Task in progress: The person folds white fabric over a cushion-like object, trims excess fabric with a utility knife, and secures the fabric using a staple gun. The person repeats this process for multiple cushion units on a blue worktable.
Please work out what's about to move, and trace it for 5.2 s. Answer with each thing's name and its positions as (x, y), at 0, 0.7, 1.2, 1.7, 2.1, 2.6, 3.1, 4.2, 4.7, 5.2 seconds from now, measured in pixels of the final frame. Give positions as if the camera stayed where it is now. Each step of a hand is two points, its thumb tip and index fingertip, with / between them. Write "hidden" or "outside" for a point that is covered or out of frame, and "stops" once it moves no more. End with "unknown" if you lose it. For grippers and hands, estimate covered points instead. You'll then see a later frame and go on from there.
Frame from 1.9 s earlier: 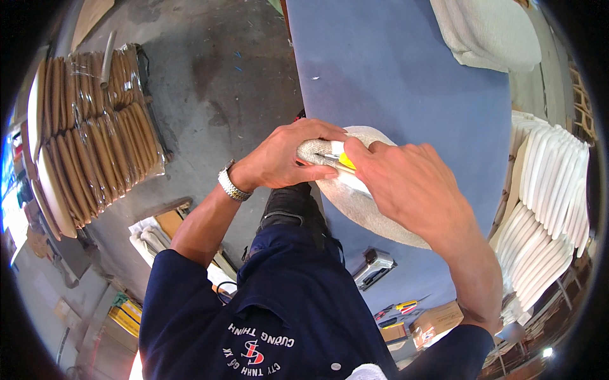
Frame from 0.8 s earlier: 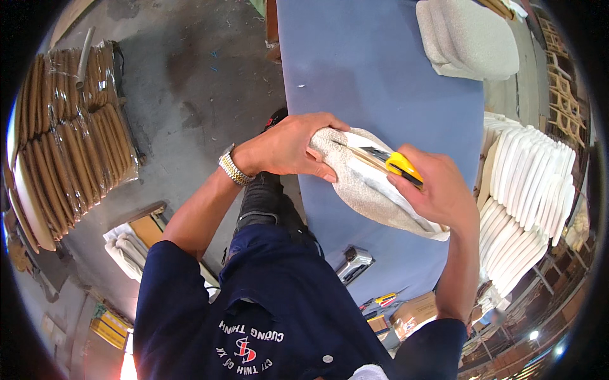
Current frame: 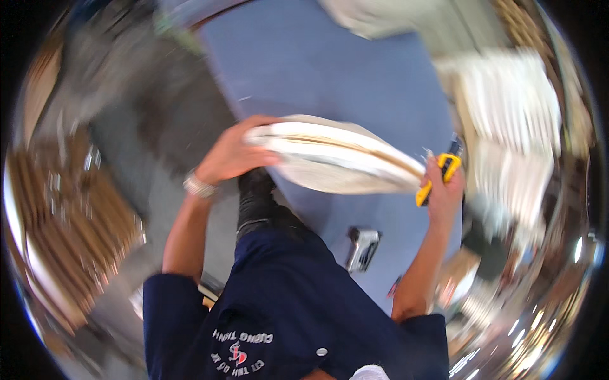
cream fabric-covered cushion: (338, 155) (313, 99) (301, 151) (332, 194) (337, 195) (325, 196) (325, 196) (345, 219) (336, 217) (343, 216)
yellow utility knife: (441, 173) (266, 308) (372, 279) (392, 265) stops
left hand: (274, 155)/(275, 123) (227, 69)/(230, 59) (208, 130)/(220, 124) (223, 166)/(234, 162) (236, 162)/(246, 161) (230, 172)/(226, 152) (228, 176)/(225, 156) (338, 204)/(370, 177) (361, 212)/(397, 203) (358, 209)/(385, 202)
right hand: (429, 159)/(428, 168) (271, 303)/(270, 304) (373, 273)/(375, 273) (385, 215)/(398, 201) (393, 212)/(408, 201) (379, 220)/(386, 214) (373, 228)/(355, 233) (399, 213)/(379, 211) (388, 211)/(371, 208) (385, 214)/(365, 214)

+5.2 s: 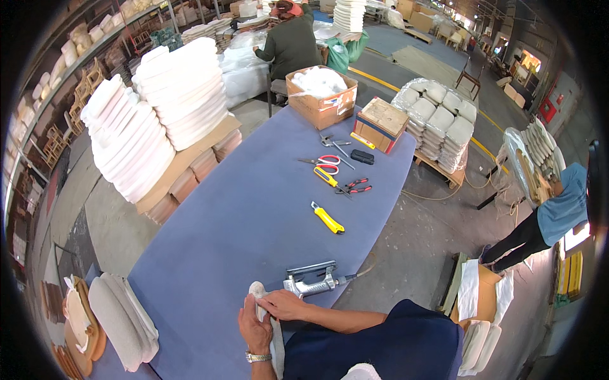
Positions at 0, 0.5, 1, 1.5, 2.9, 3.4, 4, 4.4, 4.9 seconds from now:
cream fabric-covered cushion: (273, 336) (274, 340) (260, 336) (263, 336) (277, 338) (277, 340) (255, 336) (255, 332) (248, 335)
silver pneumatic staple gun: (311, 280) (311, 280) (311, 280) (311, 280) (294, 279) (297, 292) (295, 298) (299, 295) (294, 301)
left hand: (269, 315)/(251, 296) (267, 314)/(253, 299) (247, 296)/(240, 282) (260, 295)/(248, 277) (276, 296)/(256, 282) (278, 300)/(258, 284) (282, 304)/(261, 284) (287, 307)/(265, 284) (277, 310)/(256, 289)
right hand: (257, 302)/(269, 309) (259, 303)/(270, 313) (257, 298)/(261, 312) (262, 293)/(268, 307) (305, 283)/(293, 265) (304, 303)/(285, 283) (303, 308)/(285, 287) (302, 305)/(285, 287) (297, 309)/(282, 289)

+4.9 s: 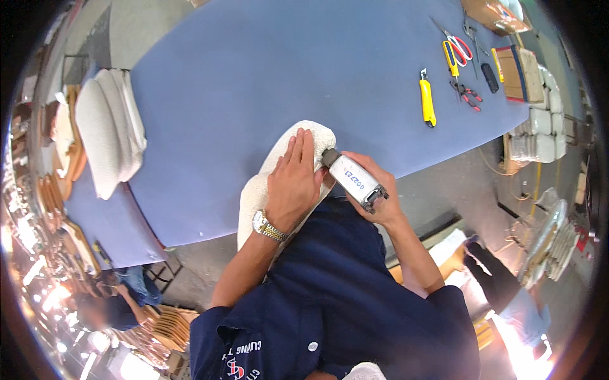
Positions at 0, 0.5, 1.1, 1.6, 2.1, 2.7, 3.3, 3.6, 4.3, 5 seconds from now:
cream fabric-covered cushion: (264, 187) (264, 188) (270, 181) (273, 180) (294, 186) (298, 201) (289, 196) (291, 195) (288, 192) (298, 193)
yellow utility knife: (427, 99) (427, 99) (427, 99) (427, 99) (421, 89) (346, 134) (241, 178) (252, 176) (274, 168) (298, 176)
silver pneumatic staple gun: (354, 179) (353, 186) (351, 187) (386, 151) (386, 125) stops
left hand: (317, 168)/(307, 130) (312, 169)/(309, 134) (319, 170)/(313, 132) (325, 161)/(309, 130) (308, 155)/(292, 124) (300, 149)/(288, 120) (231, 158)/(225, 136) (247, 164)/(248, 155) (275, 170)/(271, 160) (294, 183)/(288, 154)
right hand: (348, 188)/(346, 153) (346, 198)/(346, 159) (343, 200)/(341, 157) (377, 165)/(384, 131) (401, 104)/(416, 95) (332, 151)/(339, 122) (302, 157)/(316, 154) (317, 158)/(328, 157) (314, 155)/(310, 156) (323, 156)/(309, 155)

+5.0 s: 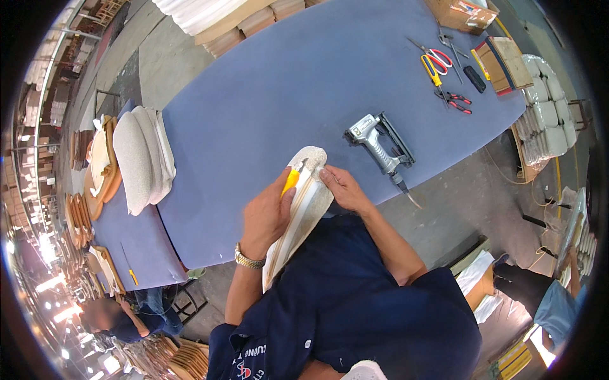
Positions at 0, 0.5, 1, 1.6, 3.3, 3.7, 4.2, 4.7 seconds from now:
cream fabric-covered cushion: (302, 207) (305, 211) (309, 211) (311, 212) (309, 212) (309, 206) (313, 209) (313, 212)
yellow utility knife: (291, 180) (304, 176) (305, 177) (299, 183) (296, 201) (297, 200) (296, 199) (304, 184)
left hand: (292, 191)/(287, 168) (301, 191)/(298, 165) (305, 191)/(301, 167) (305, 198)/(300, 175) (293, 205)/(288, 183) (293, 204)/(289, 182) (293, 202)/(290, 182) (294, 183)/(291, 163)
right hand: (320, 171)/(311, 174) (319, 170)/(311, 173) (322, 168)/(315, 176) (324, 168)/(316, 172) (316, 173)/(318, 167) (426, 104)/(425, 105) (448, 168)/(447, 164) (440, 224)/(438, 223)

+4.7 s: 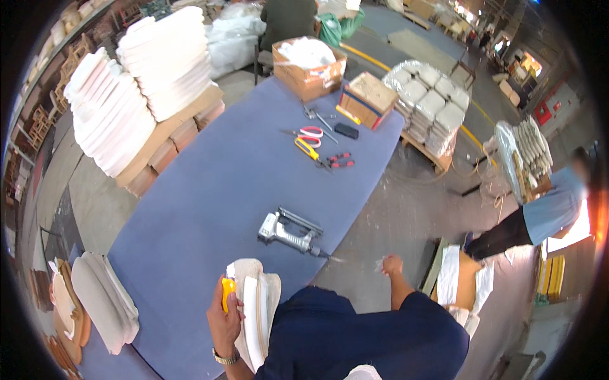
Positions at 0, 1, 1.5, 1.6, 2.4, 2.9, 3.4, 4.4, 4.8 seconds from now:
cream fabric-covered cushion: (257, 309) (259, 303) (255, 305) (255, 305) (272, 315) (260, 312) (233, 309) (223, 312) (237, 322)
yellow utility knife: (228, 290) (231, 267) (293, 208) (309, 200) stops
left hand: (230, 292)/(222, 278) (237, 275)/(221, 259) (232, 292)/(211, 280) (215, 316)/(197, 310) (256, 369)/(260, 364) (243, 369)/(240, 363) (223, 369)/(226, 358) (200, 373)/(204, 356) (195, 366)/(192, 347)
right hand: (384, 261)/(382, 261) (282, 230)/(275, 227) (283, 212)/(288, 214) (298, 203)/(306, 202) (277, 220)/(276, 216) (244, 229)/(244, 232) (217, 227)/(216, 228) (234, 246)/(235, 238) (250, 270)/(244, 259)

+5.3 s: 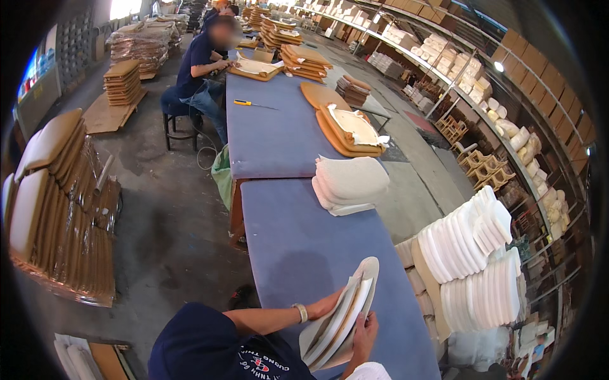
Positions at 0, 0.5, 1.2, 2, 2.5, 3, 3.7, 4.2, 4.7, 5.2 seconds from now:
cream fabric-covered cushion: (343, 318) (349, 314) (310, 319) (306, 314) (298, 315) (294, 335) (284, 313) (283, 315) (284, 317) (289, 321)
left hand: (348, 287)/(357, 287) (398, 304)/(389, 295) (329, 348)/(330, 341) (286, 349)/(314, 346) (285, 357)/(311, 360) (303, 356)/(317, 364) (308, 368)/(317, 368) (310, 368)/(317, 364) (311, 368)/(320, 369) (311, 368)/(322, 371)
right hand: (358, 313)/(359, 314) (383, 321)/(379, 310) (359, 361)/(368, 356) (314, 359)/(314, 359) (301, 364)/(309, 365) (305, 363)/(317, 365) (307, 370)/(317, 372) (304, 374)/(306, 377) (309, 374)/(317, 374) (312, 373)/(320, 375)

